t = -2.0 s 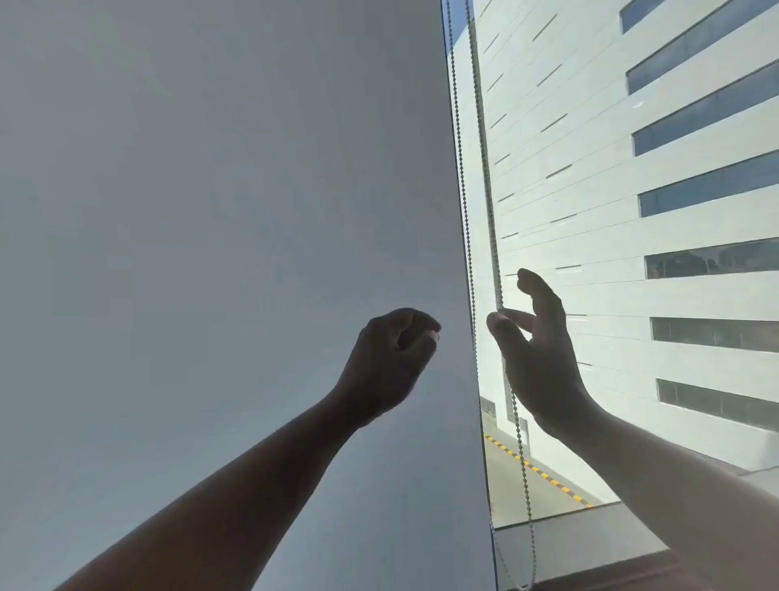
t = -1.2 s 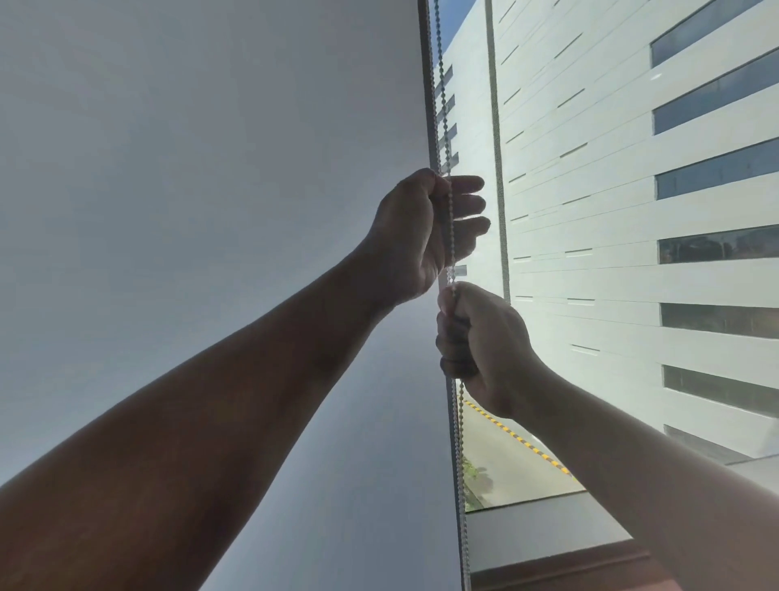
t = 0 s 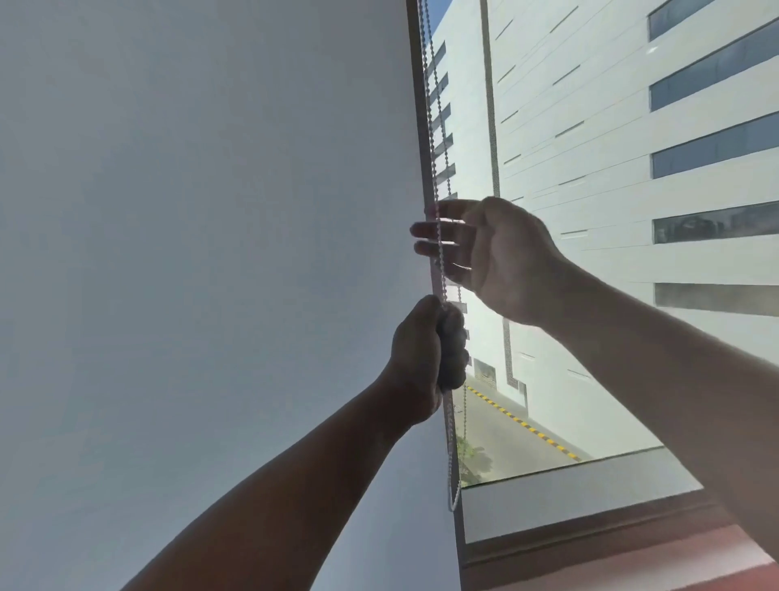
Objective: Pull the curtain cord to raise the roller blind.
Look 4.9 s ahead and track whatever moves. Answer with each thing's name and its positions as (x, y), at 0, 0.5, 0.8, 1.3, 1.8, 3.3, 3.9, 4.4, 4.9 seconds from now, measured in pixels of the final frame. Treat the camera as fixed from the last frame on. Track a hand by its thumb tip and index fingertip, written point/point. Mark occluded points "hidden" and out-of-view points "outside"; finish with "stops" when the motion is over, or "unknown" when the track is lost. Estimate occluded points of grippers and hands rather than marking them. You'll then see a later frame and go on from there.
beaded cord loop: (443, 288) (443, 300) (452, 340) (453, 285) (464, 300) (428, 291) (445, 378) (439, 299) (449, 321)
gray roller blind: (217, 280) (188, 252) (197, 276) (191, 246) (191, 246) (191, 246) (180, 294) (181, 265) (179, 264)
left hand: (448, 323)/(432, 335) (449, 325)/(431, 339) (457, 354)/(438, 373) (414, 265)/(436, 260) (460, 224)/(495, 232) (438, 326)/(426, 355) (450, 397)/(438, 426) (418, 225)/(462, 232) (444, 235)/(423, 249)
right hand: (466, 230)/(431, 218) (443, 245)/(433, 229) (450, 284)/(447, 276) (455, 336)/(465, 341) (464, 336)/(474, 347) (422, 238)/(388, 247) (437, 325)/(448, 323) (441, 343)/(459, 350) (448, 344)/(470, 358)

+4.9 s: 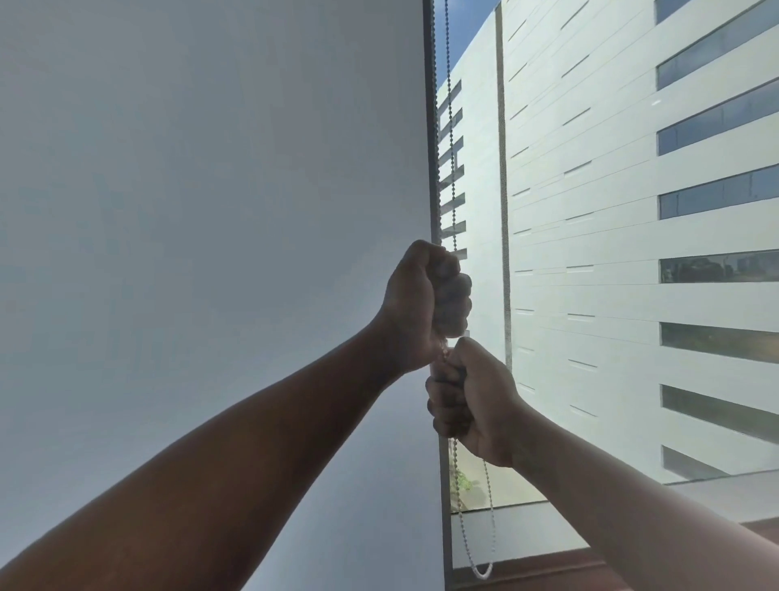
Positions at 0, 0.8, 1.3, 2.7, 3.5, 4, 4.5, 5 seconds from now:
beaded cord loop: (447, 345) (437, 334) (434, 340) (445, 315) (428, 308) (441, 300) (447, 318) (457, 307)
gray roller blind: (217, 280) (223, 307) (230, 274) (230, 274) (237, 295) (225, 274) (226, 288) (226, 291)
left hand: (446, 269)/(427, 280) (439, 352)/(441, 384) (439, 354)/(422, 379) (444, 244)/(422, 253) (425, 326)/(412, 346) (444, 326)/(425, 346) (449, 331)/(430, 351) (463, 392)/(462, 416)
right hand: (444, 366)/(463, 380) (470, 336)/(431, 335) (433, 276)/(429, 279) (442, 334)/(459, 350) (459, 369)/(436, 390) (438, 241)/(397, 243) (449, 258)/(461, 261) (460, 328)/(475, 338)

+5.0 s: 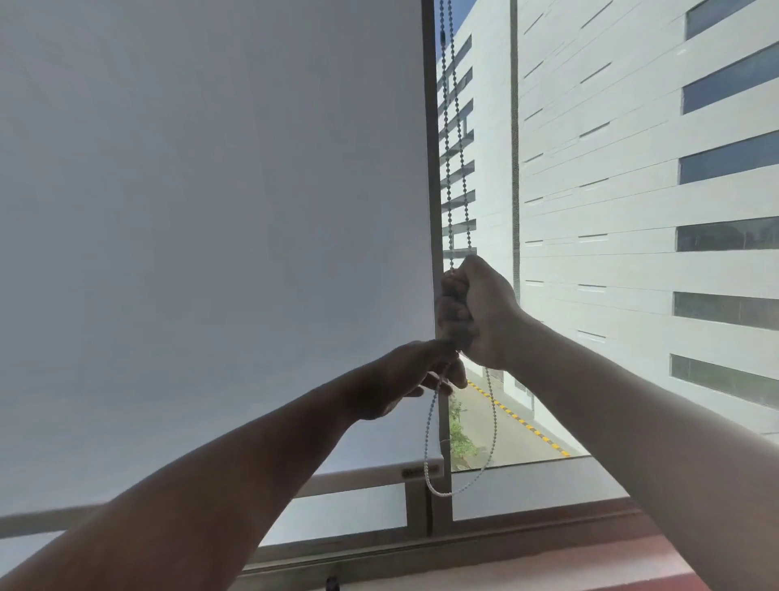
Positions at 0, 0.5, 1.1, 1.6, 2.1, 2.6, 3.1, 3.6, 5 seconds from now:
beaded cord loop: (453, 266) (448, 251) (440, 302) (433, 255) (445, 250) (442, 284) (444, 254) (448, 252) (439, 245)
gray roller blind: (217, 250) (210, 231) (236, 227) (230, 210) (212, 199) (201, 185) (195, 151) (196, 137) (196, 137)
left hand: (458, 351)/(457, 375) (447, 177)/(492, 184) (441, 213)/(427, 243) (430, 274)/(420, 300) (445, 271)/(430, 299) (448, 300)/(433, 330) (435, 288)/(446, 294) (448, 167)/(496, 177) (446, 283)/(419, 296)
right hand: (456, 288)/(471, 297) (449, 286)/(469, 297) (442, 316)/(457, 336) (460, 305)/(431, 321) (440, 174)/(418, 176) (439, 222)/(457, 220) (446, 284)/(465, 296) (448, 279)/(470, 299) (433, 178)/(397, 174)

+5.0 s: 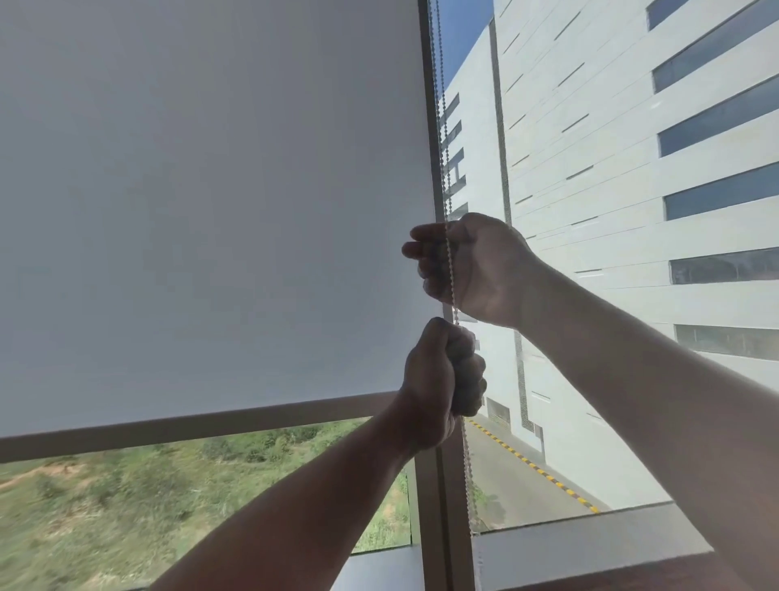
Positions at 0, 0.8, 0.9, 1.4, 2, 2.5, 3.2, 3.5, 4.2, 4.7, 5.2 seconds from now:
beaded cord loop: (453, 305) (454, 365) (459, 391) (455, 315) (453, 319) (454, 367) (446, 297) (445, 295) (459, 317) (462, 310) (447, 303)
gray roller blind: (217, 210) (231, 226) (232, 226) (230, 202) (230, 202) (247, 194) (214, 164) (214, 164) (209, 162) (213, 157) (216, 157)
left hand: (461, 342)/(436, 356) (465, 387)/(446, 408) (468, 407)/(452, 431) (440, 292)/(465, 293) (450, 234)/(476, 249) (443, 293)/(422, 304) (453, 320)/(432, 346) (450, 313)/(427, 347) (467, 328)/(443, 356) (478, 407)/(491, 451) (442, 233)/(475, 228)
right hand: (444, 241)/(411, 239) (455, 314)/(456, 310) (455, 337)/(455, 334) (454, 345)/(472, 351) (458, 353)/(469, 359) (456, 397)/(471, 407) (457, 254)/(423, 257) (441, 231)/(397, 239) (457, 252)/(476, 252) (469, 334)/(489, 340) (445, 324)/(472, 344)

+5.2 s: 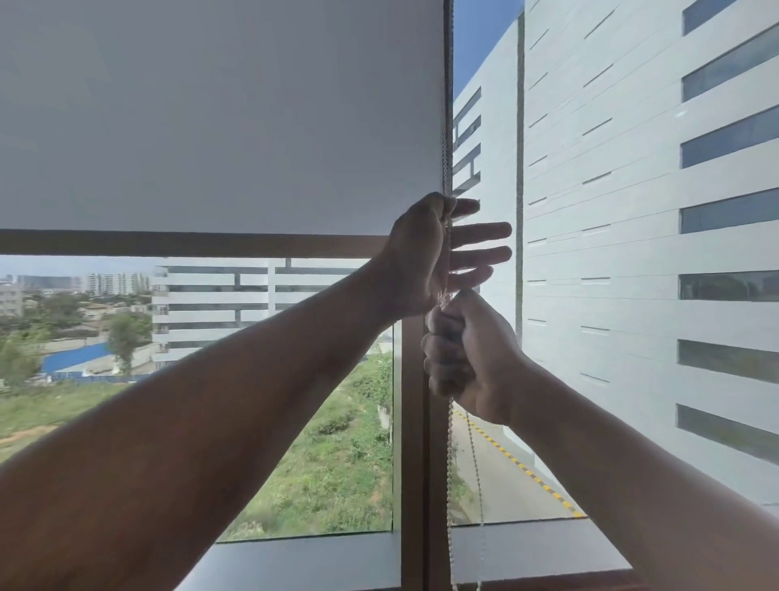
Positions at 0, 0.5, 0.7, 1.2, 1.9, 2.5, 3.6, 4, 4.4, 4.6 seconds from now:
beaded cord loop: (446, 292) (462, 309) (464, 349) (454, 318) (453, 319) (461, 403) (460, 320) (454, 356) (441, 410) (436, 316)
gray roller blind: (222, 123) (252, 133) (266, 136) (270, 115) (258, 105) (278, 136) (284, 127) (297, 125) (275, 107) (264, 98)
left hand: (447, 220)/(481, 219) (458, 235)/(435, 246) (460, 277)/(439, 286) (449, 342)/(439, 360) (462, 346)/(442, 360) (467, 421)/(446, 438) (465, 237)/(465, 247) (449, 281)/(436, 297) (439, 337)/(432, 357) (434, 335)/(429, 354)
right hand: (442, 314)/(468, 336) (459, 315)/(486, 343) (458, 356)/(483, 386) (458, 406)/(446, 434) (464, 254)/(447, 250) (463, 343)/(469, 343) (461, 351)/(473, 357) (453, 387)/(466, 401) (443, 432)/(437, 454) (470, 361)/(448, 372)

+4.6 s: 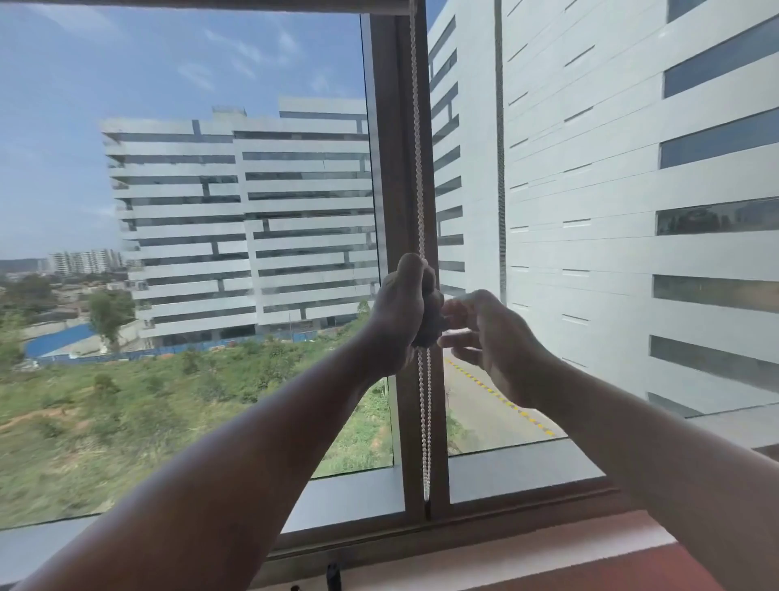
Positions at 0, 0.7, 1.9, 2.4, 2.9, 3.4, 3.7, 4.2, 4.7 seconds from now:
beaded cord loop: (422, 253) (442, 252) (436, 258) (449, 269) (424, 260) (412, 244) (396, 256) (395, 265) (432, 270)
gray roller blind: (207, 5) (193, 5) (193, 5) outside hidden hidden hidden hidden hidden
left hand: (421, 274)/(417, 292) (443, 264)/(427, 290) (422, 190)/(464, 192) (445, 196)/(422, 199) (426, 284)/(416, 297) (415, 274)/(404, 296) (400, 279)/(375, 294) (402, 279)/(380, 300) (448, 363)/(441, 392)
right hand: (458, 297)/(437, 310) (436, 175)/(426, 176) (434, 299)/(453, 312) (445, 292)/(466, 315) (426, 368)/(437, 388) (431, 223)/(404, 225) (392, 193)/(361, 195) (397, 197)/(394, 199) (439, 297)/(446, 304)

